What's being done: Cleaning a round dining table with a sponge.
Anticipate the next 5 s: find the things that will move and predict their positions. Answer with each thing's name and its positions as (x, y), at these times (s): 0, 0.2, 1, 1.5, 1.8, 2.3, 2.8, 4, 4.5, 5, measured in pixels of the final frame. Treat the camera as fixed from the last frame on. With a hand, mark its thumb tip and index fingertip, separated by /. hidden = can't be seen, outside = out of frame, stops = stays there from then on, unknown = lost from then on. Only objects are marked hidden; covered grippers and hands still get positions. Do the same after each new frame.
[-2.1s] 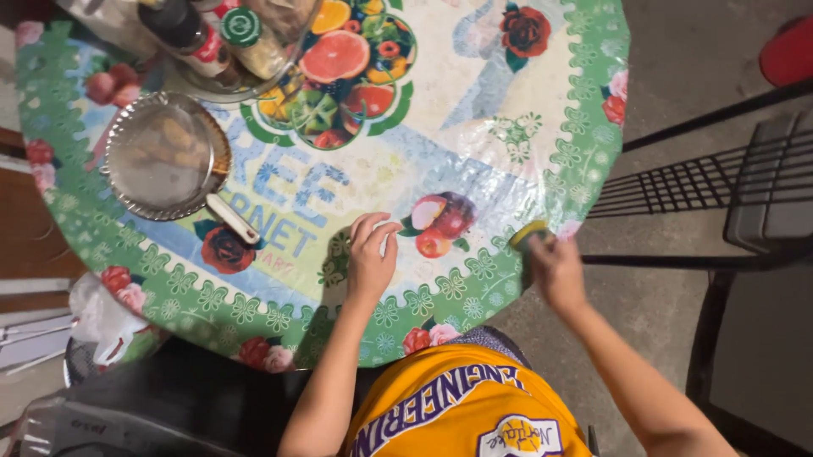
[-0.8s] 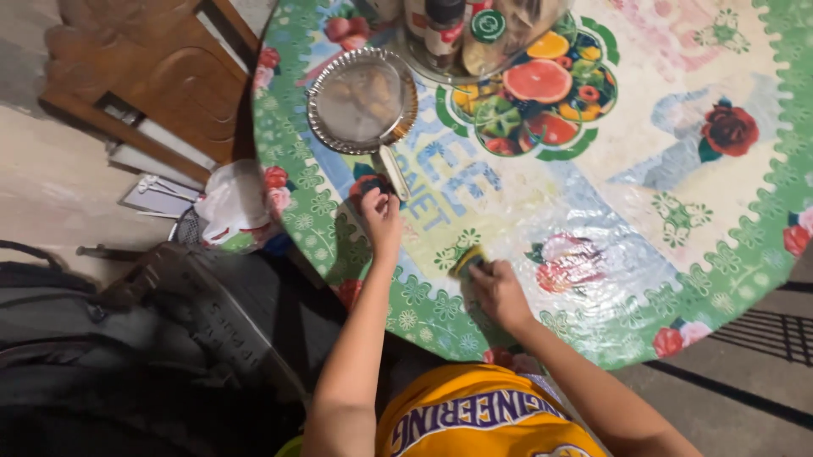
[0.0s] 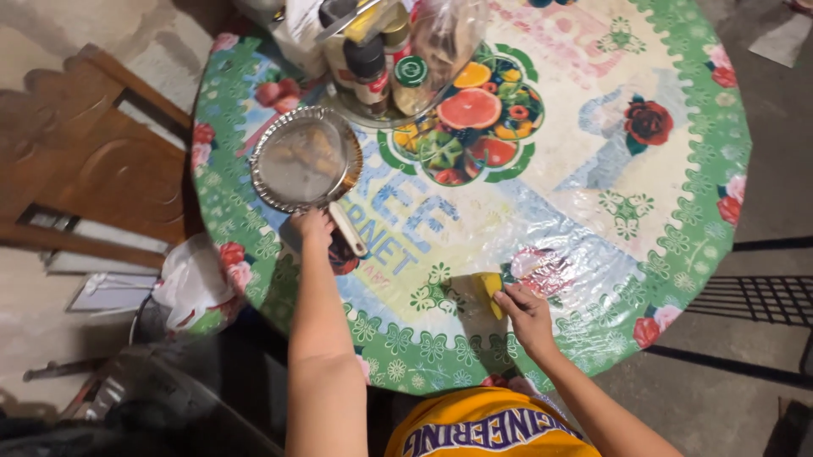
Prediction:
yellow and green sponge: (490, 293) (498, 281) (518, 262) (586, 258) (570, 253) (499, 241) (493, 219) (486, 249) (475, 243) (453, 211)
foil food plate covered with a strainer: (306, 159) (312, 166) (460, 185) (527, 120) (541, 109) (518, 112) stops
left hand: (313, 201)/(310, 204) (320, 216)/(319, 209) (443, 240)/(435, 224) (512, 167)/(506, 164) (519, 166)/(506, 152) (486, 270)/(487, 257) (487, 241)/(500, 219) (484, 257)/(477, 234) (468, 250)/(461, 223) (443, 223)/(459, 204)
right hand: (497, 295)/(495, 288) (503, 283)/(501, 274) (530, 267)/(529, 257) (597, 266)/(595, 259) (581, 265)/(576, 256) (495, 264)/(496, 253) (573, 227)/(588, 214) (549, 311)/(564, 293) (579, 314)/(578, 328) (520, 223)/(537, 194)

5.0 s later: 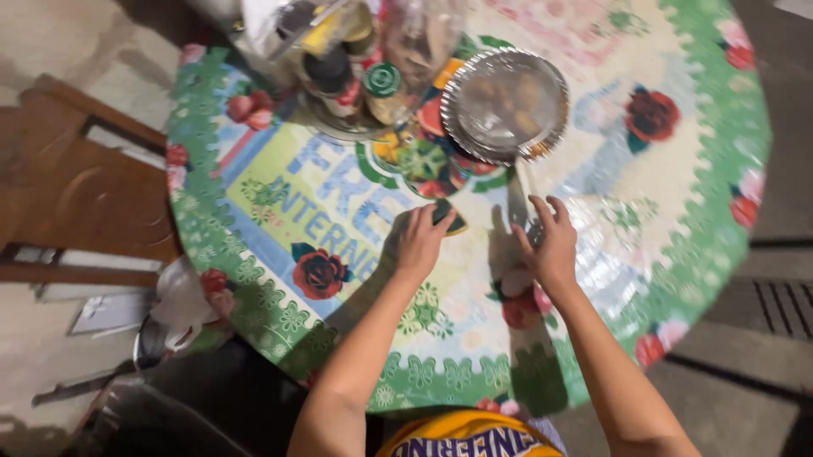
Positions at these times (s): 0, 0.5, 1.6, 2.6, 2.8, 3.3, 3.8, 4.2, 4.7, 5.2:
yellow and green sponge: (447, 217) (425, 138) (389, 197) (306, 154) (261, 123) (258, 135) (273, 117) (221, 61) (221, 54) (215, 65)
left hand: (438, 230)/(452, 209) (426, 149)/(430, 131) (378, 199)/(386, 189) (299, 162)/(302, 156) (247, 130)/(252, 137) (251, 141)/(257, 146) (268, 119)/(283, 120) (217, 73)/(224, 59) (209, 43)/(204, 40) (219, 69)/(205, 63)
right hand: (515, 227)/(531, 196) (531, 214)/(532, 204) (478, 243)/(479, 223) (361, 209)/(353, 189) (333, 196)/(325, 176) (324, 191)/(314, 171) (305, 179)/(296, 159) (257, 154)/(243, 128) (230, 111)/(220, 71) (237, 128)/(221, 88)

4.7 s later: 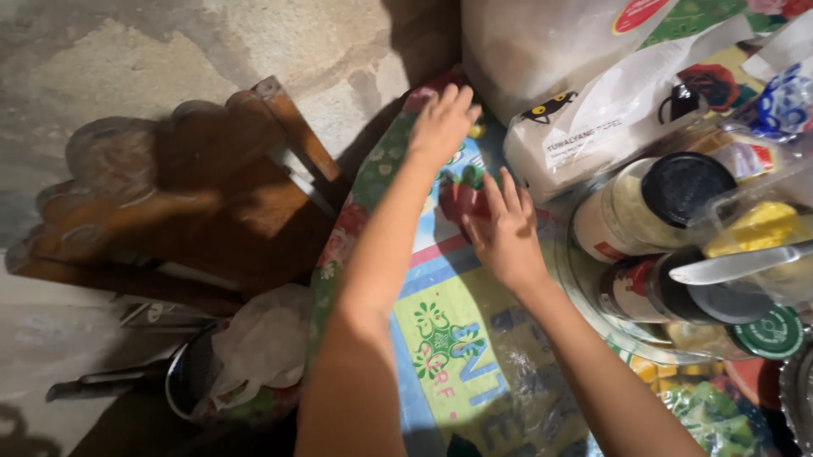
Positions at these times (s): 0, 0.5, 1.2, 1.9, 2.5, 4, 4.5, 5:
yellow and green sponge: (471, 123) (456, 130) (400, 140) (426, 253) (418, 307) (512, 302) (498, 187) (482, 239)
left hand: (467, 108)/(463, 99) (458, 138)/(446, 123) (406, 162)/(404, 156) (427, 269)/(418, 261) (427, 329)/(419, 323) (500, 310)/(489, 305) (482, 187)/(507, 178) (468, 232)/(471, 222)
right hand: (467, 220)/(488, 173) (456, 237)/(474, 188) (455, 238)/(473, 193) (477, 295)/(490, 261) (520, 366)/(526, 330) (530, 357)/(544, 318) (507, 317)/(524, 279) (501, 326)/(520, 287)

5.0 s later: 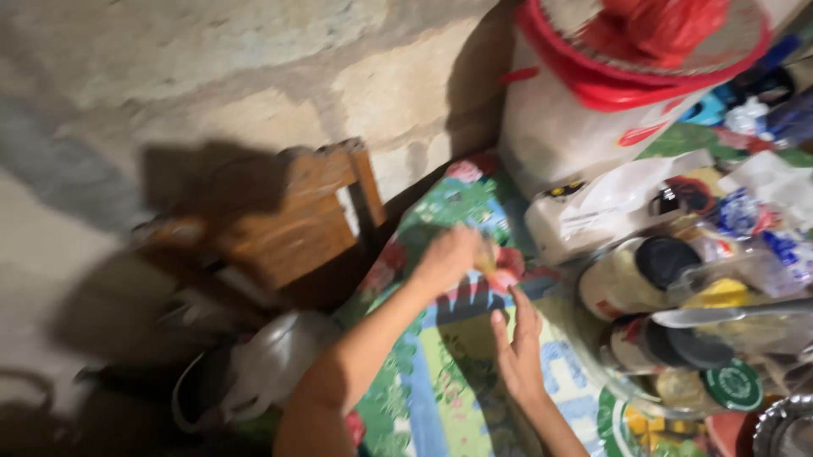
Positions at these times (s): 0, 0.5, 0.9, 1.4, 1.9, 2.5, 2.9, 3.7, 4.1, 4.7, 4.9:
yellow and green sponge: (484, 255) (404, 279) (396, 353) outside outside outside outside outside (471, 369) (436, 284) (514, 381)
left hand: (473, 248)/(477, 241) (409, 280)/(397, 273) (408, 360)/(402, 353) outside outside outside outside outside (461, 387)/(461, 366) (436, 302)/(439, 281) (528, 399)/(514, 384)
right hand: (493, 316)/(512, 289) (490, 370)/(507, 336) (484, 412)/(499, 372) outside/(524, 438) outside outside outside outside/(578, 445) outside/(581, 444) outside/(578, 437) outside/(591, 435)

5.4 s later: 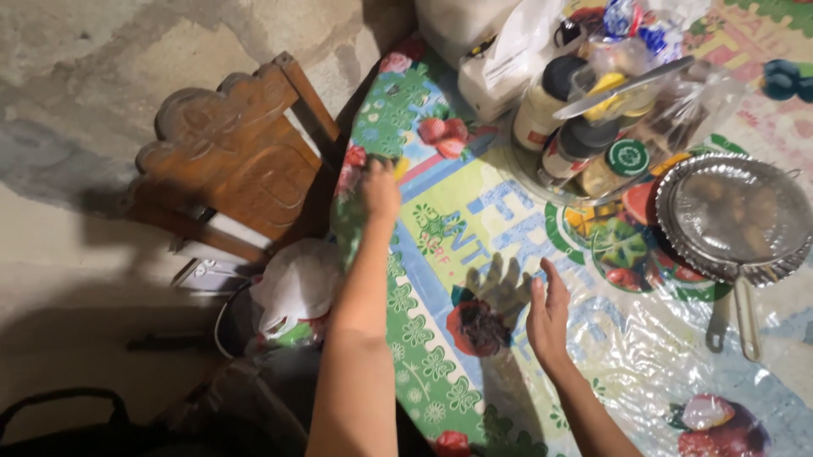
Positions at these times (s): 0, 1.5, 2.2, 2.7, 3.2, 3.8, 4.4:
yellow and green sponge: (391, 169) (501, 268) (402, 334) (400, 377) (500, 405) (515, 363) (436, 300)
left hand: (398, 179)/(395, 165) (493, 289)/(508, 279) (402, 363)/(409, 337) (395, 401)/(403, 372) (486, 413)/(486, 421) (506, 380)/(523, 365) (436, 304)/(432, 305)
right hand: (537, 281)/(546, 261) (574, 304)/(568, 284) (600, 399)/(591, 368) (620, 419)/(610, 388) (602, 423)/(595, 391) (608, 420)/(601, 392) (606, 419)/(604, 390)

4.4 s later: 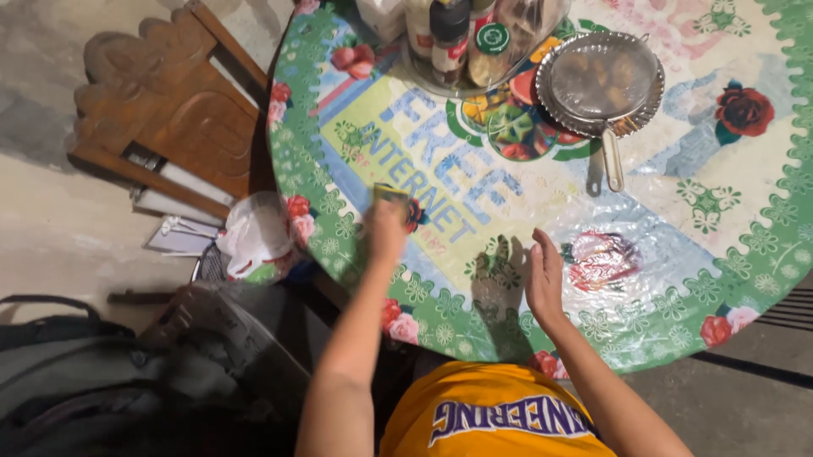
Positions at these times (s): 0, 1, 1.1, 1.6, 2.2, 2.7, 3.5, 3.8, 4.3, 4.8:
yellow and green sponge: (391, 198) (518, 212) (511, 174) (512, 132) (505, 206) (551, 257) (463, 252) (518, 302) (418, 306) (505, 302)
left hand: (391, 201)/(389, 204) (506, 222)/(522, 215) (497, 175)/(504, 171) (503, 147)/(516, 140) (486, 211)/(496, 208) (552, 270)/(548, 271) (463, 273)/(472, 262) (501, 312)/(513, 302) (429, 329)/(430, 312) (486, 312)/(493, 302)
right hand: (537, 245)/(537, 230) (558, 235)/(560, 222) (563, 235)/(566, 222) (591, 244)/(594, 232) (600, 256)/(596, 242) (610, 273)/(606, 255) (599, 287)/(591, 266) (604, 292)/(594, 270) (614, 299)/(602, 277) (645, 305)/(634, 283)

